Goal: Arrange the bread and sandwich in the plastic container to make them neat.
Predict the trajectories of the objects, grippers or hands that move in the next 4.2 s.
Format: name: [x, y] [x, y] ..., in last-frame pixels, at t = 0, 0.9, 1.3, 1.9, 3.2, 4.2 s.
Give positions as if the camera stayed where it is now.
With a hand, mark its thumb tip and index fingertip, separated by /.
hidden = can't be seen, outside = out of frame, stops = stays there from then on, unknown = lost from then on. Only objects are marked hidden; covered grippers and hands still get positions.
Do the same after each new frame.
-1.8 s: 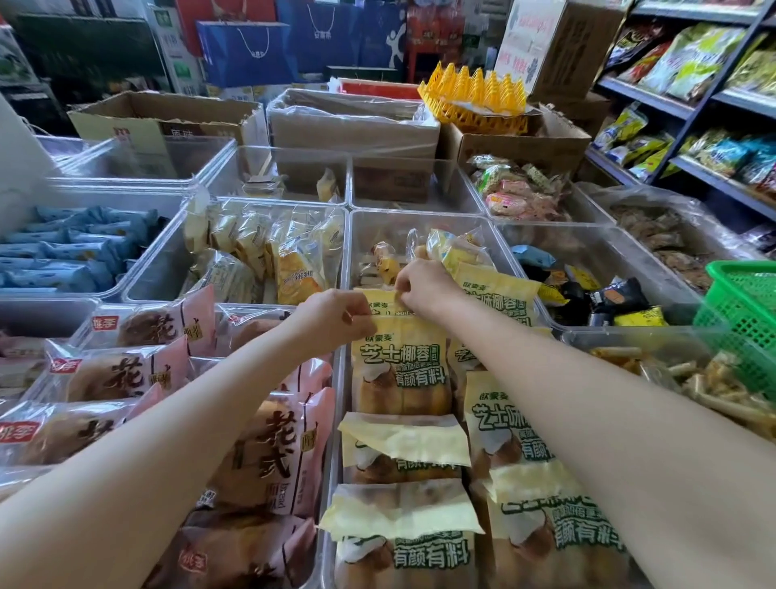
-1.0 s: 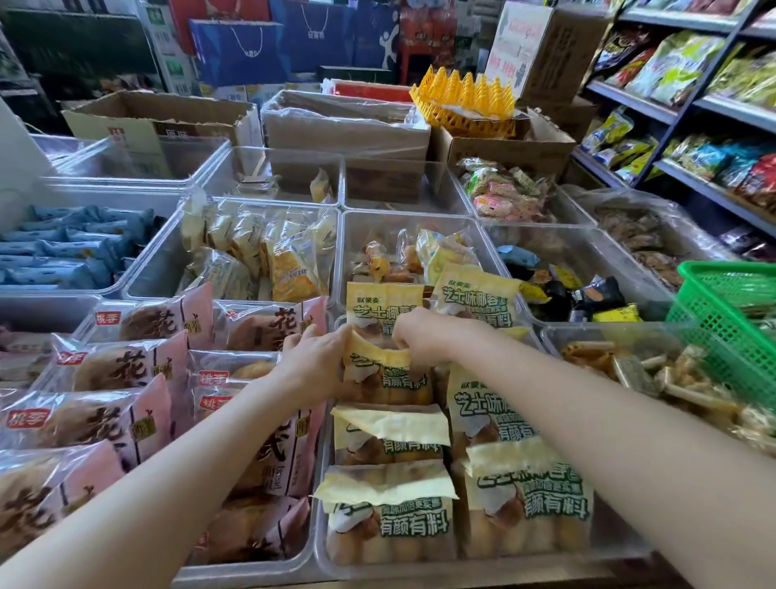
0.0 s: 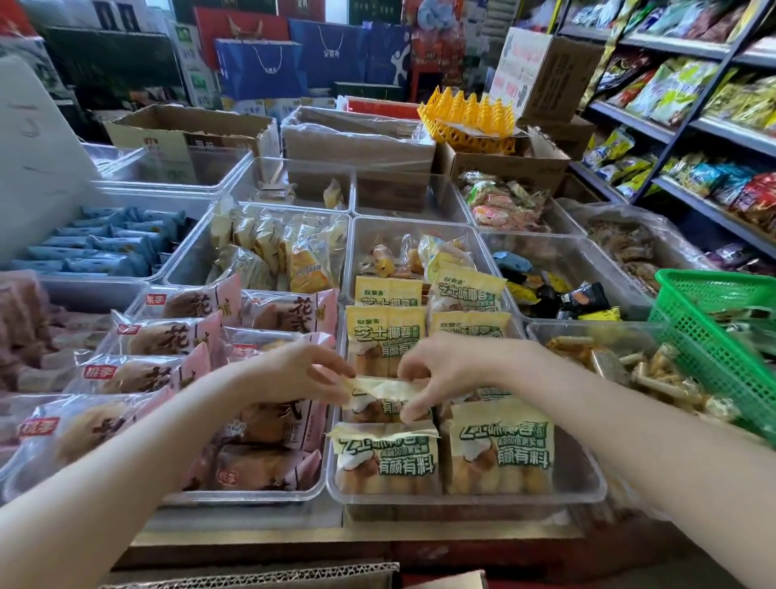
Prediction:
yellow cheese coconut bread packet: [387, 461] [387, 461] [387, 461] [387, 461] [395, 447] [387, 460]
left hand: [363, 401]/[361, 385] [351, 310]/[346, 294] [345, 306]/[355, 285] [364, 388]/[363, 360] [368, 458]/[372, 424] [474, 482]/[480, 414]
right hand: [395, 414]/[406, 387] [393, 312]/[394, 294] [403, 305]/[405, 306] [399, 359]/[402, 368] [421, 445]/[427, 437] [512, 481]/[477, 420]

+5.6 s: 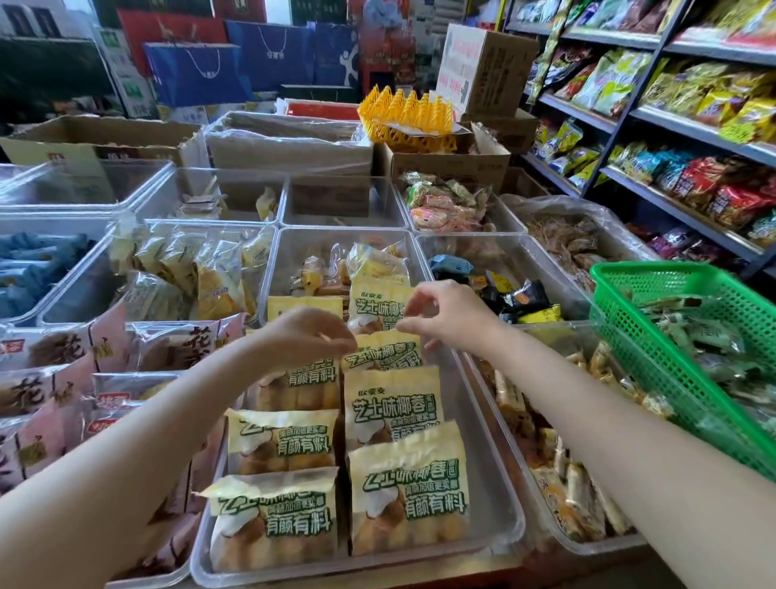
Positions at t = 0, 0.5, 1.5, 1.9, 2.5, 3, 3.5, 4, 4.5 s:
yellow cheese coconut bread packet: [380, 306] [380, 306] [380, 306] [380, 306] [380, 310] [375, 317] [378, 322] [374, 321] [374, 315]
left hand: [356, 352]/[361, 348] [374, 362]/[361, 343] [359, 382]/[350, 392] [347, 400]/[343, 393] [374, 368]/[365, 333] [385, 364]/[386, 341] [383, 375]/[375, 362] [382, 374]/[379, 357] [379, 349]/[371, 344]
right hand: [388, 330]/[398, 318] [415, 345]/[417, 365] [424, 358]/[425, 369] [420, 357]/[417, 371] [402, 317]/[393, 312] [391, 305]/[394, 302] [395, 299]/[390, 302] [392, 341]/[410, 344] [385, 325]/[403, 305]

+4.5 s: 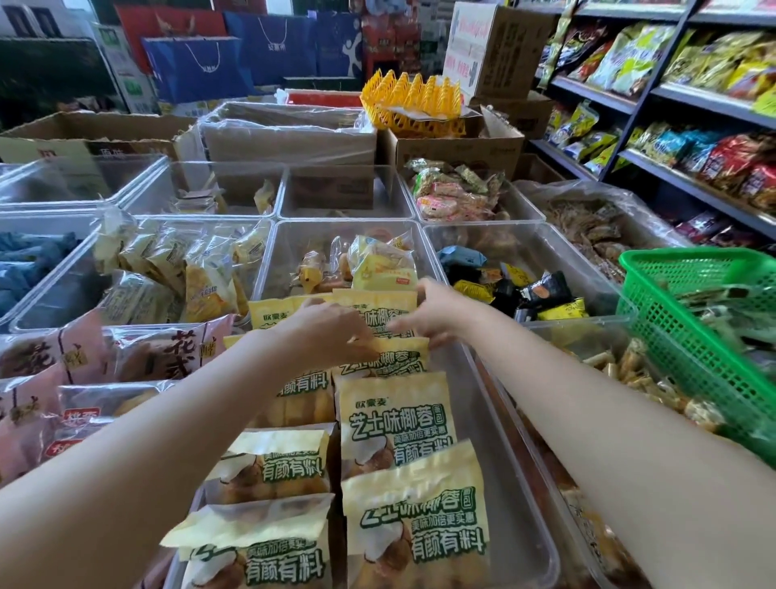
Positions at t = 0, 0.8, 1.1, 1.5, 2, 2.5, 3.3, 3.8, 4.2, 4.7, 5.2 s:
yellow cheese coconut bread packet: [295, 391] [295, 391] [295, 391] [295, 391] [295, 391] [286, 388] [258, 397] stops
yellow cheese coconut bread packet: [285, 313] [285, 313] [285, 313] [285, 313] [285, 313] [285, 313] [296, 334] [293, 350] [297, 330] [302, 341] [298, 343]
left hand: [382, 354]/[373, 348] [374, 360]/[367, 363] [363, 324]/[357, 323] [279, 352]/[277, 346] [262, 378]/[270, 358] [251, 398]/[247, 373] [258, 357]/[251, 337] [264, 375]/[247, 371] [274, 357]/[253, 354] [256, 360]/[251, 362] [258, 363]/[255, 354]
right hand: [389, 326]/[409, 303] [423, 293]/[412, 291] [411, 274]/[412, 270] [369, 348]/[376, 351] [322, 402]/[293, 365] [290, 378]/[294, 384] [289, 331]/[290, 299] [284, 357]/[281, 334] [299, 299]/[290, 311] [316, 348]/[287, 320] [309, 322]/[281, 318]

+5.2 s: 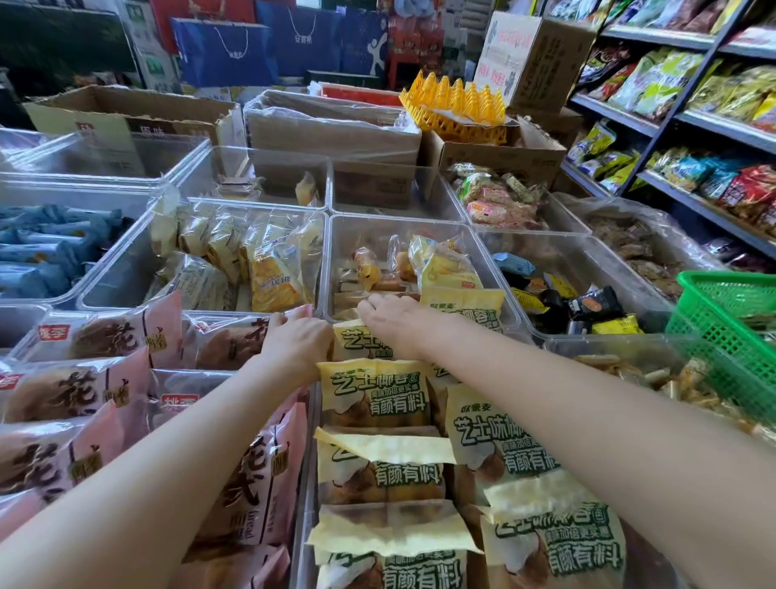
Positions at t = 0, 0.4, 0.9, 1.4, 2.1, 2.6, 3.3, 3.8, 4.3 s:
yellow cheese coconut bread packet: [370, 340] [379, 329] [379, 328] [379, 320] stops
yellow cheese coconut bread packet: [500, 435] [500, 435] [500, 435] [500, 435] [500, 435] [505, 419] [520, 450] [560, 462] [560, 462]
yellow cheese coconut bread packet: [445, 376] [445, 376] [445, 376] [445, 376] [445, 376] [445, 376] [445, 376] [445, 376] [498, 371]
left hand: [336, 358]/[329, 349] [348, 332]/[339, 307] [327, 353]/[332, 361] [303, 385]/[323, 378] [492, 455]/[498, 450] [463, 464]/[440, 381] [452, 440]/[460, 397] [559, 447]/[499, 493] [488, 348]/[472, 309]
right hand: [395, 320]/[363, 314] [378, 292]/[378, 296] [412, 294]/[408, 298] [390, 351]/[392, 356] [522, 411]/[515, 327] [545, 444]/[536, 387] [524, 452]/[536, 446] [510, 385]/[494, 342] [507, 337]/[488, 344]

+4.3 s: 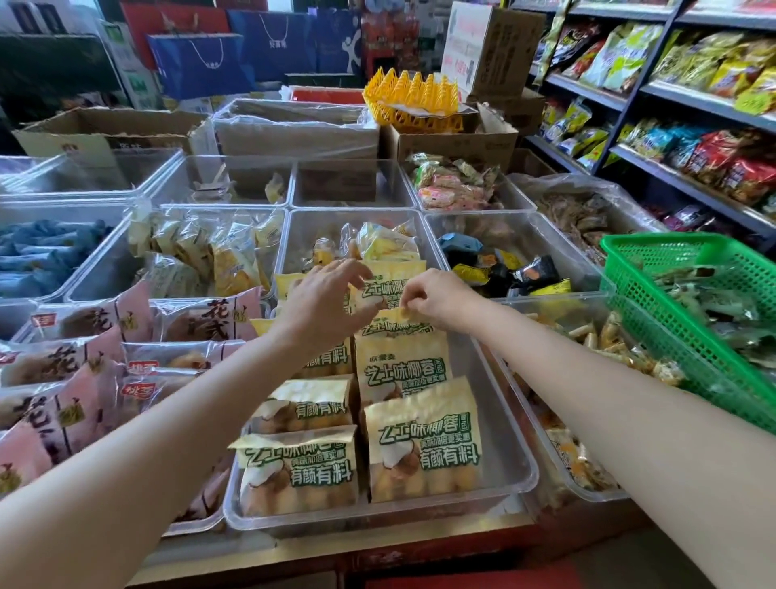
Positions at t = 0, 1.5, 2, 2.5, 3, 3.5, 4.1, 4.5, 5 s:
yellow cheese coconut bread packet: [404, 367] [404, 367] [404, 367] [404, 367] [404, 367] [397, 381] [396, 369] [396, 369] [402, 377]
left hand: [380, 304]/[371, 275] [397, 470]/[397, 405] [397, 443]/[397, 391] [362, 382]/[360, 369] [356, 386]/[352, 375] [339, 360]/[330, 363] [334, 344]/[329, 351] [330, 345]/[335, 338] [371, 370]/[382, 362]
right hand: [408, 297]/[398, 305] [452, 477]/[443, 438] [447, 434]/[446, 411] [403, 386]/[411, 377] [415, 370]/[412, 376] [397, 362]/[383, 363] [386, 355]/[378, 348] [399, 281]/[384, 293] [415, 354]/[381, 362]

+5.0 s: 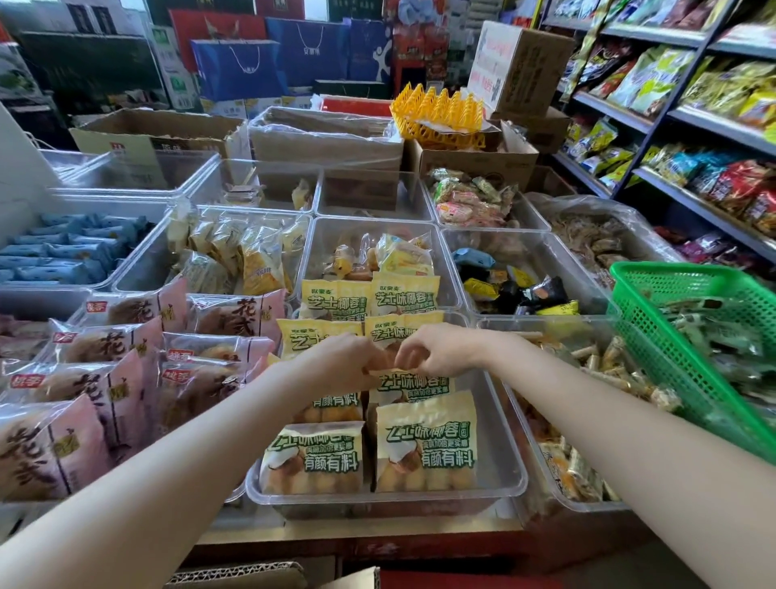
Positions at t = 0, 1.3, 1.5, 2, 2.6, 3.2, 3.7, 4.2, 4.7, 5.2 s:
left hand: [382, 374]/[392, 367] [377, 373]/[390, 361] [378, 382]/[384, 360] [381, 329]/[377, 298] [386, 341]/[377, 324] [380, 349]/[378, 314] [366, 360]/[373, 318] [377, 342]/[374, 323] [338, 340]/[343, 323] [315, 342]/[316, 343]
right hand: [423, 362]/[392, 367] [425, 380]/[420, 373] [445, 382]/[440, 378] [419, 338]/[412, 310] [434, 343]/[427, 333] [428, 337]/[442, 324] [447, 356]/[444, 357] [423, 335]/[430, 309] [414, 313]/[410, 302] [338, 398]/[341, 366]

